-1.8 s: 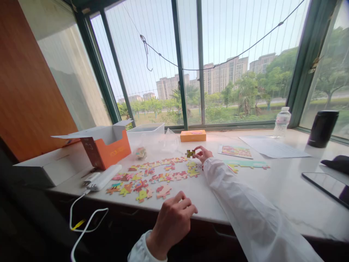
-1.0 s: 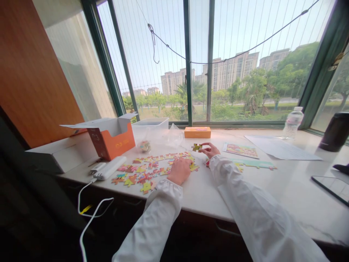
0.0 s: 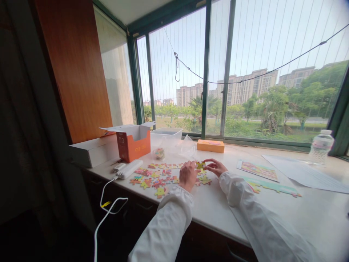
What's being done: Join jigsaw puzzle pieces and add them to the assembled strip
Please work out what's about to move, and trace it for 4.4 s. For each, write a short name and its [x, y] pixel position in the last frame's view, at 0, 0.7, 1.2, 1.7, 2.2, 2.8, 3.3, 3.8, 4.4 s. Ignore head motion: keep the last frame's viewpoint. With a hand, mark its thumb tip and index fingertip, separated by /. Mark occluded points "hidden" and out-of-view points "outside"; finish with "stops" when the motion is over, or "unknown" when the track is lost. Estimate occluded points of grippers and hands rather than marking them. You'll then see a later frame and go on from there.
yellow-green jigsaw piece: [200, 166] [200, 163] [199, 164] [199, 165] [200, 163] [205, 162] [221, 175] [252, 206] [238, 199]
left hand: [199, 171]/[197, 162] [198, 169]/[197, 161] [199, 170]/[197, 161] [200, 170]/[197, 162] [200, 169]/[197, 160] [205, 168]/[201, 158] [219, 183]/[218, 170] [248, 215]/[243, 193] [235, 205]/[234, 189]
right hand: [205, 167]/[204, 162] [204, 170]/[203, 160] [203, 170]/[203, 161] [202, 169]/[203, 161] [203, 169]/[203, 160] [208, 168]/[208, 158] [224, 183]/[227, 172] [256, 217]/[257, 200] [243, 210]/[243, 195]

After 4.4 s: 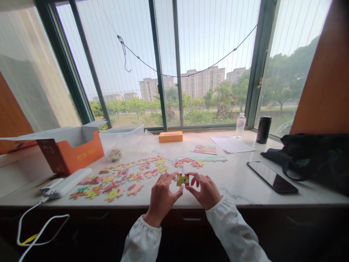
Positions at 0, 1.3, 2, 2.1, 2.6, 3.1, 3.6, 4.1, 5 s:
yellow-green jigsaw piece: [183, 180] [190, 183] [217, 164] [218, 160] [223, 161] [224, 162] [224, 161] [224, 161] [223, 165]
left hand: [180, 186]/[179, 173] [191, 192]/[186, 176] [216, 171]/[214, 162] [218, 167]/[216, 159] [222, 164]/[222, 163] [222, 163]/[223, 163] [221, 162]/[223, 162] [221, 163]/[223, 163] [208, 160]/[213, 159]
right hand: [186, 187]/[187, 175] [194, 188]/[194, 176] [221, 169]/[220, 160] [223, 165]/[222, 156] [227, 164]/[225, 161] [229, 164]/[227, 161] [229, 164]/[227, 160] [229, 162]/[226, 161] [232, 160]/[229, 159]

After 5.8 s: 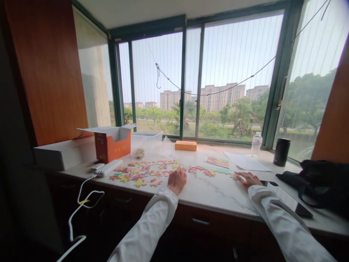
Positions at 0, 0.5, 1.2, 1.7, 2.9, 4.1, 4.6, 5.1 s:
left hand: [185, 173]/[186, 172] [184, 174]/[184, 176] [186, 175]/[186, 176] [161, 174]/[163, 176] [169, 178]/[165, 186] stops

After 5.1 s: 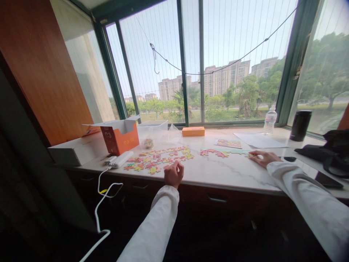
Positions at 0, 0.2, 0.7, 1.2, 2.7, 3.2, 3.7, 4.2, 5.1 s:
right hand: [250, 157]/[250, 153] [250, 157]/[250, 152] [250, 157]/[248, 152] [250, 157]/[248, 153] [252, 155]/[250, 153] [252, 154]/[248, 150] [255, 154]/[249, 151] [256, 155]/[250, 152] [263, 155]/[253, 152]

